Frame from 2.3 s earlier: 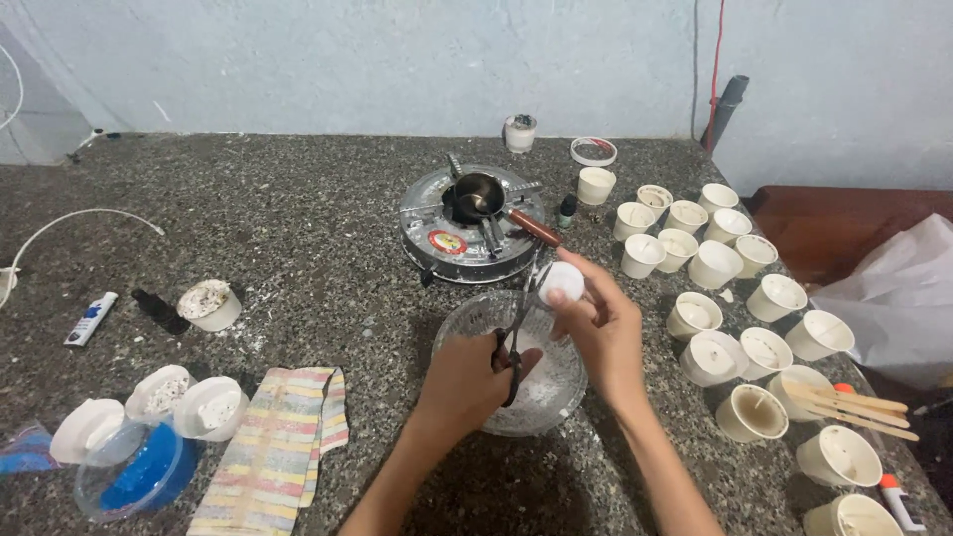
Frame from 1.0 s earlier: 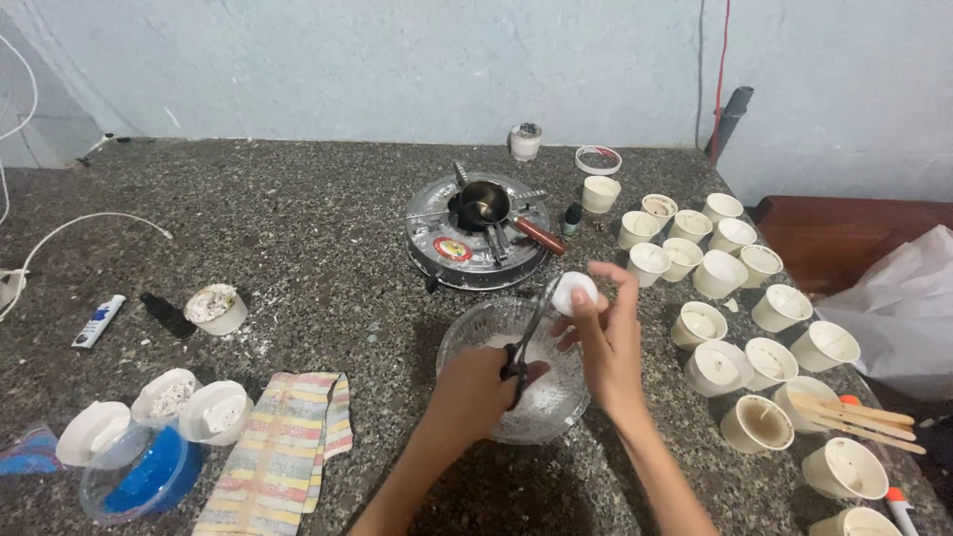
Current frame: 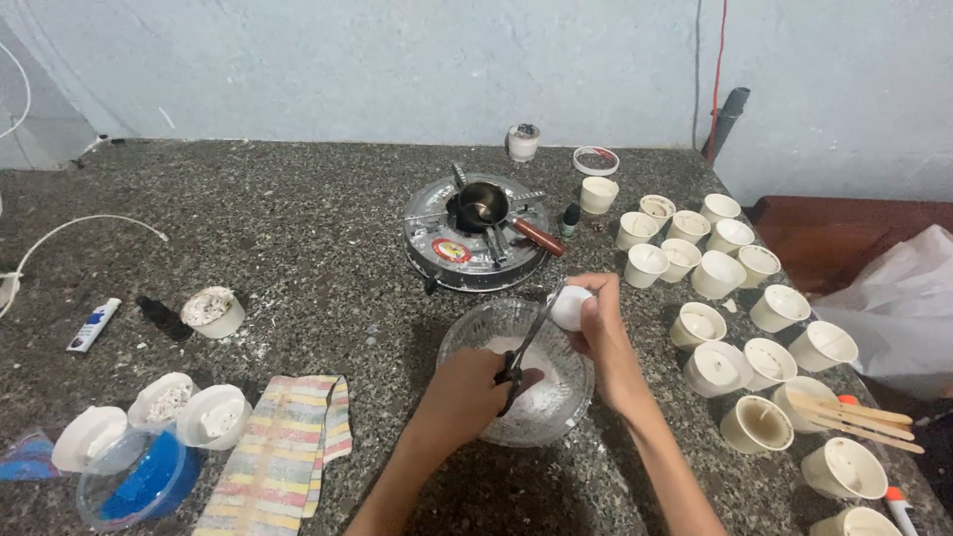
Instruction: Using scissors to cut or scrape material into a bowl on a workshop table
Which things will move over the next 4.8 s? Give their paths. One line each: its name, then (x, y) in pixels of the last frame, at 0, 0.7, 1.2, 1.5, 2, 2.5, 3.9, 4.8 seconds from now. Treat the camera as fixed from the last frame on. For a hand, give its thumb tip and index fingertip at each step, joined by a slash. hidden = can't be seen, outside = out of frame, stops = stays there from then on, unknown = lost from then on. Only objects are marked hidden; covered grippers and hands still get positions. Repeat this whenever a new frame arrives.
left hand: (542, 377)/(489, 400) (545, 378)/(487, 397) (545, 376)/(486, 399) (551, 371)/(501, 400) (552, 382)/(507, 406) (559, 380)/(499, 395) (560, 377)/(527, 387) (548, 378)/(510, 360)
right hand: (596, 305)/(570, 293) (558, 319)/(569, 287) (571, 299)/(580, 278) (561, 304)/(555, 273) (567, 306)/(571, 283) (581, 297)/(565, 273) (576, 298)/(565, 278) (618, 281)/(583, 270)

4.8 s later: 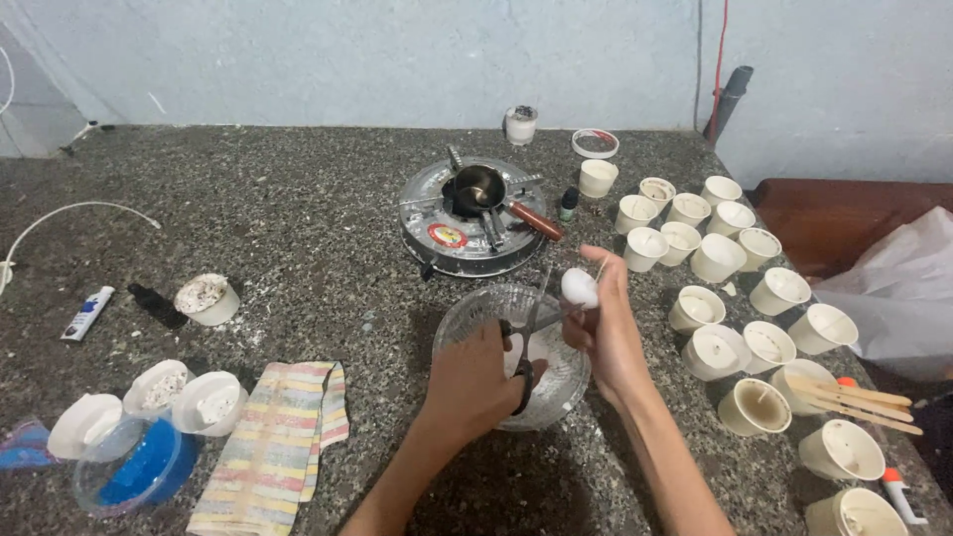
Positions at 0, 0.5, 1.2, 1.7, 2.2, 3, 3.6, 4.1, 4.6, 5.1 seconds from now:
black-handled scissors: (527, 332) (529, 329) (528, 331) (533, 340) (543, 331) (540, 345) (543, 347) (546, 343) stops
small white wax candle: (579, 287) (566, 280) (569, 284) (592, 275) (599, 271) (596, 275) (603, 275) (612, 273) (600, 282) (598, 281)
left hand: (545, 363)/(507, 345) (528, 365)/(505, 351) (538, 355)/(514, 364) (566, 374)/(540, 385) (555, 369)/(521, 362) (552, 375)/(512, 390) (555, 382)/(515, 379) (560, 379)/(523, 380) (553, 371)/(514, 389) (553, 374)/(523, 369)
right hand: (615, 264)/(580, 254) (595, 280)/(559, 275) (582, 285)/(563, 274) (589, 278)/(587, 250) (612, 282)/(594, 256) (609, 280)/(581, 263) (616, 279)/(599, 254) (642, 266)/(605, 264) (634, 267)/(575, 267) (631, 268)/(592, 263)

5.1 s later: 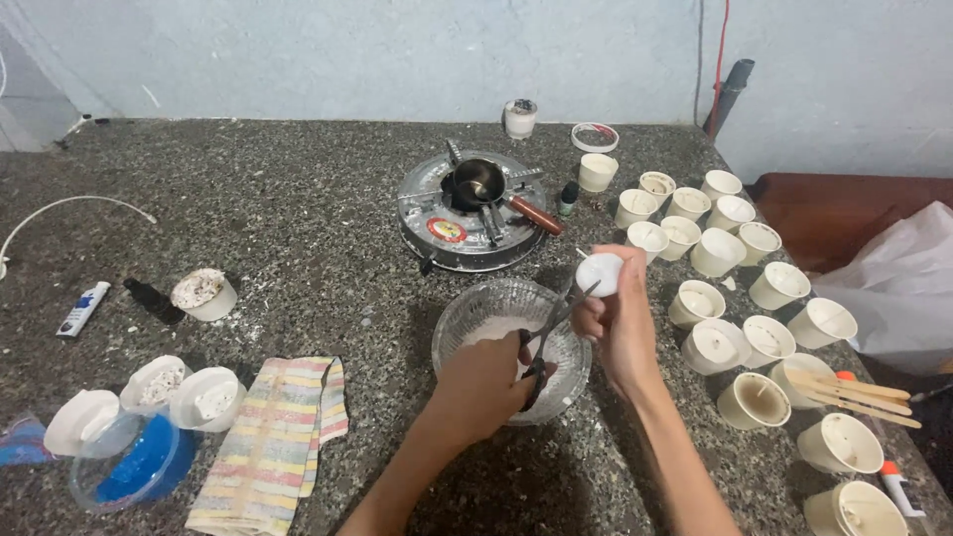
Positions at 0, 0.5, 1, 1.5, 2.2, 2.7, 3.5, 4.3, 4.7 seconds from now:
black-handled scissors: (543, 333) (547, 336) (550, 353) (550, 348) (517, 360) (488, 353) (513, 341) (517, 350) (515, 342)
small white wax candle: (599, 275) (607, 275) (622, 279) (617, 279) (603, 285) (573, 272) (574, 273) (589, 272) (575, 271)
left hand: (553, 369)/(523, 365) (556, 374)/(523, 374) (559, 383)/(517, 403) (564, 384)/(515, 393) (532, 395)/(506, 420) (515, 373)/(492, 419) (501, 380)/(484, 378) (518, 380)/(502, 415) (523, 370)/(495, 375)
right hand: (631, 262)/(592, 257) (641, 263)/(603, 257) (662, 252)/(612, 259) (647, 271)/(617, 254) (643, 247)/(579, 262) (600, 249)/(558, 255) (591, 275)/(574, 246) (609, 259)/(590, 254) (584, 276)/(583, 244)

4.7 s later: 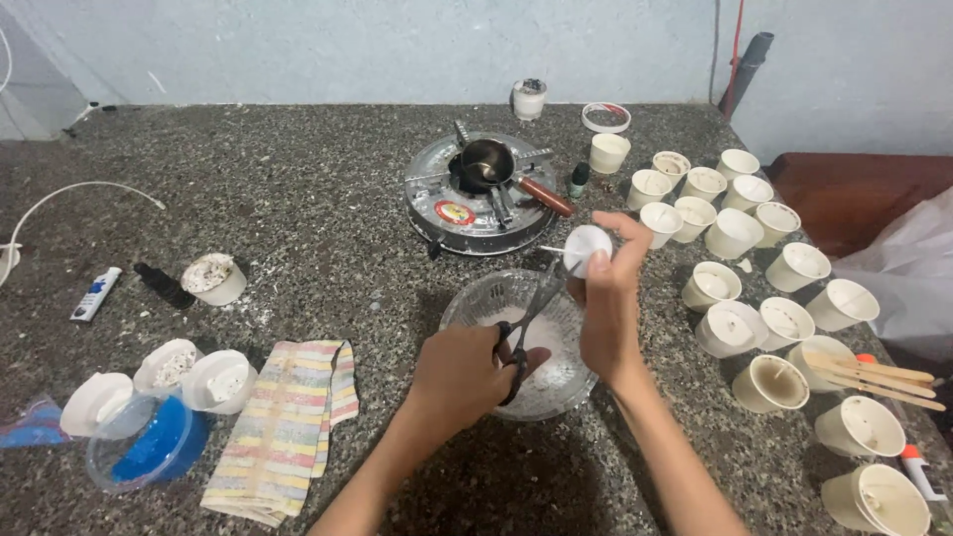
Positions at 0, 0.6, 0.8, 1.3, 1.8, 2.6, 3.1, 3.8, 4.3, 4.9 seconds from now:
small white wax candle: (587, 250) (586, 256) (590, 257) (576, 254) (578, 258) (593, 265) (592, 271) (583, 274) (578, 260) (582, 254)
left hand: (533, 352)/(503, 357) (511, 355)/(492, 352) (512, 363)/(499, 366) (512, 352)/(486, 351) (508, 349)/(484, 352) (511, 357)/(488, 357) (509, 364)/(481, 369) (508, 357)/(473, 373) (496, 356)/(474, 375) (513, 359)/(487, 359)
right hand: (596, 255)/(595, 223) (601, 247)/(587, 233) (602, 245)/(584, 233) (594, 246)/(580, 225) (612, 242)/(576, 231) (636, 234)/(582, 242) (615, 232)/(575, 254) (607, 236)/(566, 256) (588, 249)/(568, 235) (603, 230)/(586, 225)

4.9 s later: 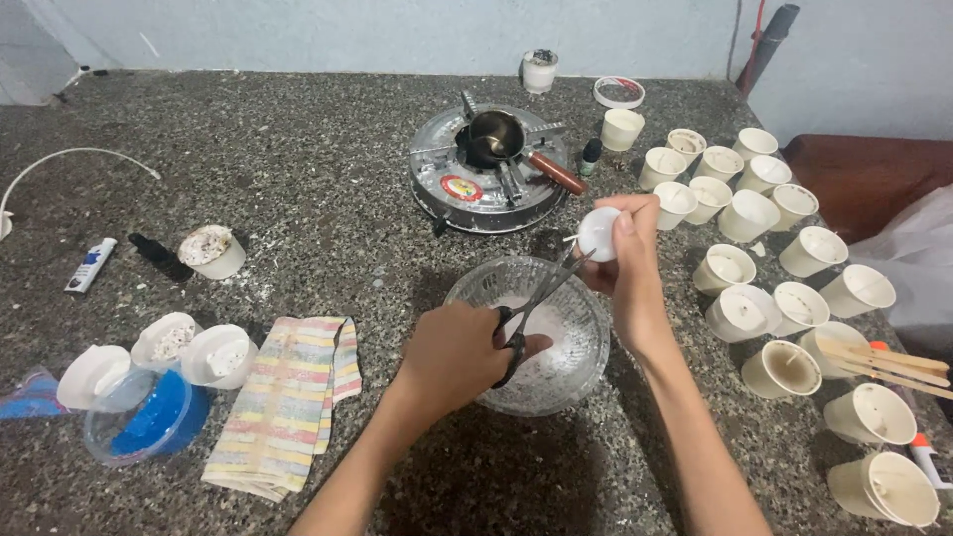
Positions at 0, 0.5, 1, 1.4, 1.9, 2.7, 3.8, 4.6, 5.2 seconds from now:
small white wax candle: (599, 234) (613, 234) (592, 239) (615, 243) (593, 244) (604, 249) (618, 248) (592, 242) (589, 239)
left hand: (523, 341)/(494, 340) (558, 347)/(515, 384) (521, 341)/(493, 346) (556, 354)/(518, 396) (529, 334)/(491, 338) (517, 353)/(490, 357) (532, 351)/(500, 376) (528, 342)/(498, 306) (505, 325)/(485, 324)
right hand: (624, 208)/(603, 203) (645, 208)/(606, 207) (616, 220)/(593, 208) (645, 206)/(593, 221) (628, 214)/(601, 212) (639, 212)/(599, 224) (661, 205)/(601, 224) (616, 215)/(582, 254) (611, 221)/(580, 214)

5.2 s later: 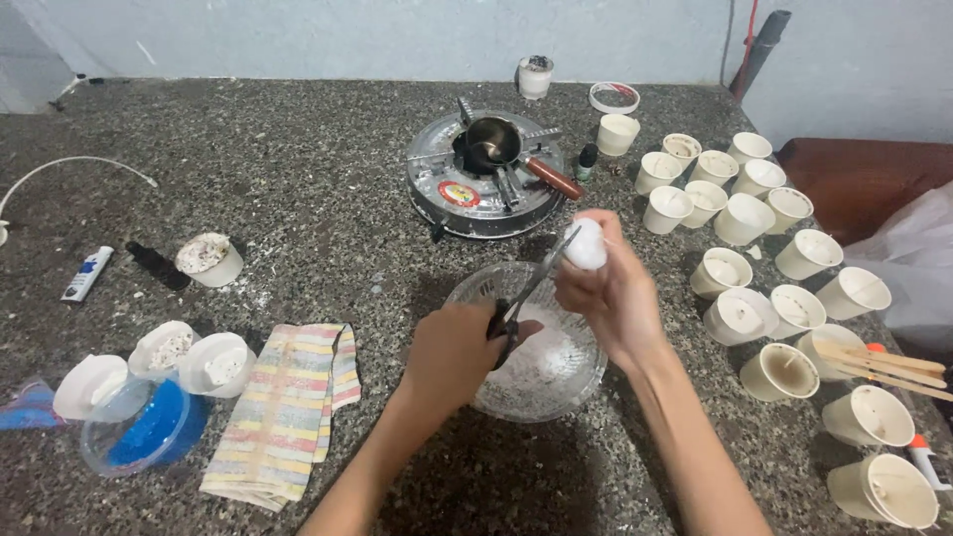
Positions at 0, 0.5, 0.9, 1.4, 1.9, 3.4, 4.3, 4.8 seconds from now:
left hand: (503, 330)/(483, 329) (525, 333)/(503, 326) (508, 332)/(493, 335) (527, 330)/(508, 329) (502, 332)/(489, 325) (533, 331)/(495, 308) (517, 337)/(494, 307) (517, 336)/(499, 309)
right hand: (607, 226)/(576, 219) (582, 252)/(575, 217) (592, 250)/(575, 217) (575, 259)/(581, 220) (582, 261)/(582, 219) (638, 223)/(582, 213) (600, 222)/(575, 225) (599, 231)/(578, 221)

